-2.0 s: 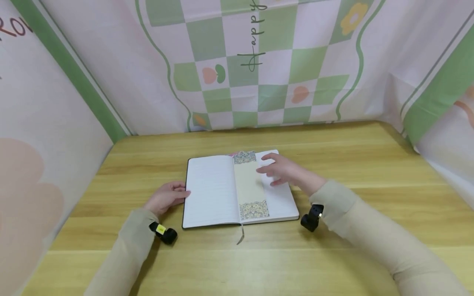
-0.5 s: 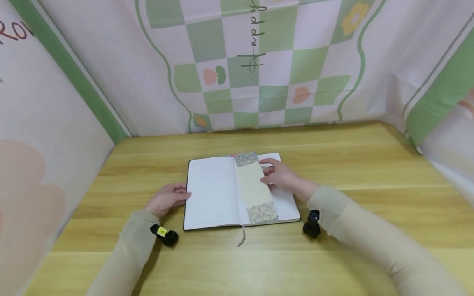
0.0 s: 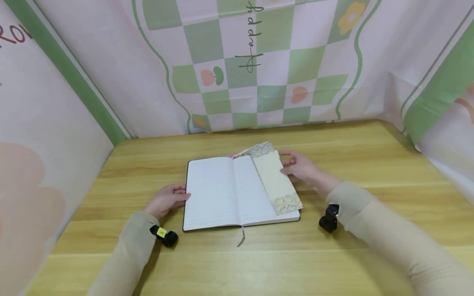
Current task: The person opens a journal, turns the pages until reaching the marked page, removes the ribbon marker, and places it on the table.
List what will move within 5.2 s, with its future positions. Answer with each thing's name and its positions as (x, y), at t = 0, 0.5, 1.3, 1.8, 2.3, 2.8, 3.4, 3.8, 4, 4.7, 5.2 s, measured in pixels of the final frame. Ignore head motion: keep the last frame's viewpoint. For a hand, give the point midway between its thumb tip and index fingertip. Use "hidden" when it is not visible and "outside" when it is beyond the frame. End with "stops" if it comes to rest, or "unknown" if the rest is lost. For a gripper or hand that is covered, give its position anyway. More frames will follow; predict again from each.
cream bookmark with tassel: (275, 177) (299, 157) (308, 172) stops
right hand: (290, 162) (315, 146) (324, 162) (326, 157) (306, 161) (283, 177) (271, 206) (270, 212) (271, 212) (280, 193) (273, 179)

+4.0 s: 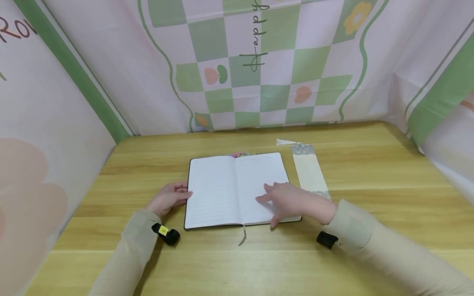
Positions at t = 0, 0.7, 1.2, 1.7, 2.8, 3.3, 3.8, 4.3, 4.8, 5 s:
right hand: (273, 212) (283, 194) (276, 179) (271, 178) (234, 213) (233, 218) (256, 212) (271, 214) (277, 213) (280, 213)

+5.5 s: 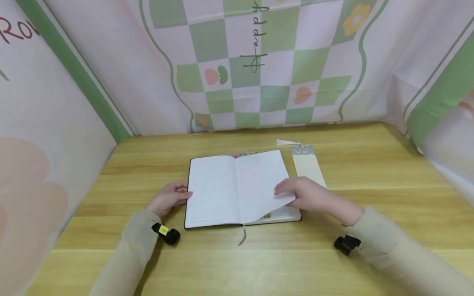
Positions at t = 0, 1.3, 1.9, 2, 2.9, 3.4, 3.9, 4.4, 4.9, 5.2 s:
right hand: (291, 200) (244, 187) (237, 214) (237, 215) (237, 202) (266, 163) (272, 165) (266, 168) (266, 169) (271, 167)

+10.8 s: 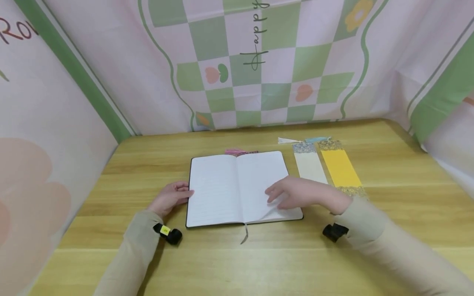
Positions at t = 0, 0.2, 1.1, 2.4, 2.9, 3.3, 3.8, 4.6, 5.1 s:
right hand: (283, 205) (283, 193) (250, 185) (241, 212) (265, 213) (272, 210) (285, 197) (271, 170) (247, 193)

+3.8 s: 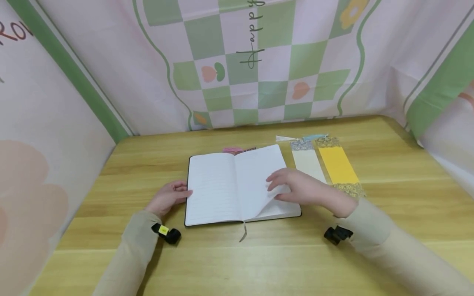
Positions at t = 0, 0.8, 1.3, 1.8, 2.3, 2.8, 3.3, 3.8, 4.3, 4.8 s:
right hand: (283, 195) (268, 168) (246, 192) (238, 207) (238, 211) (253, 207) (270, 181) (277, 163) (276, 165) (279, 161)

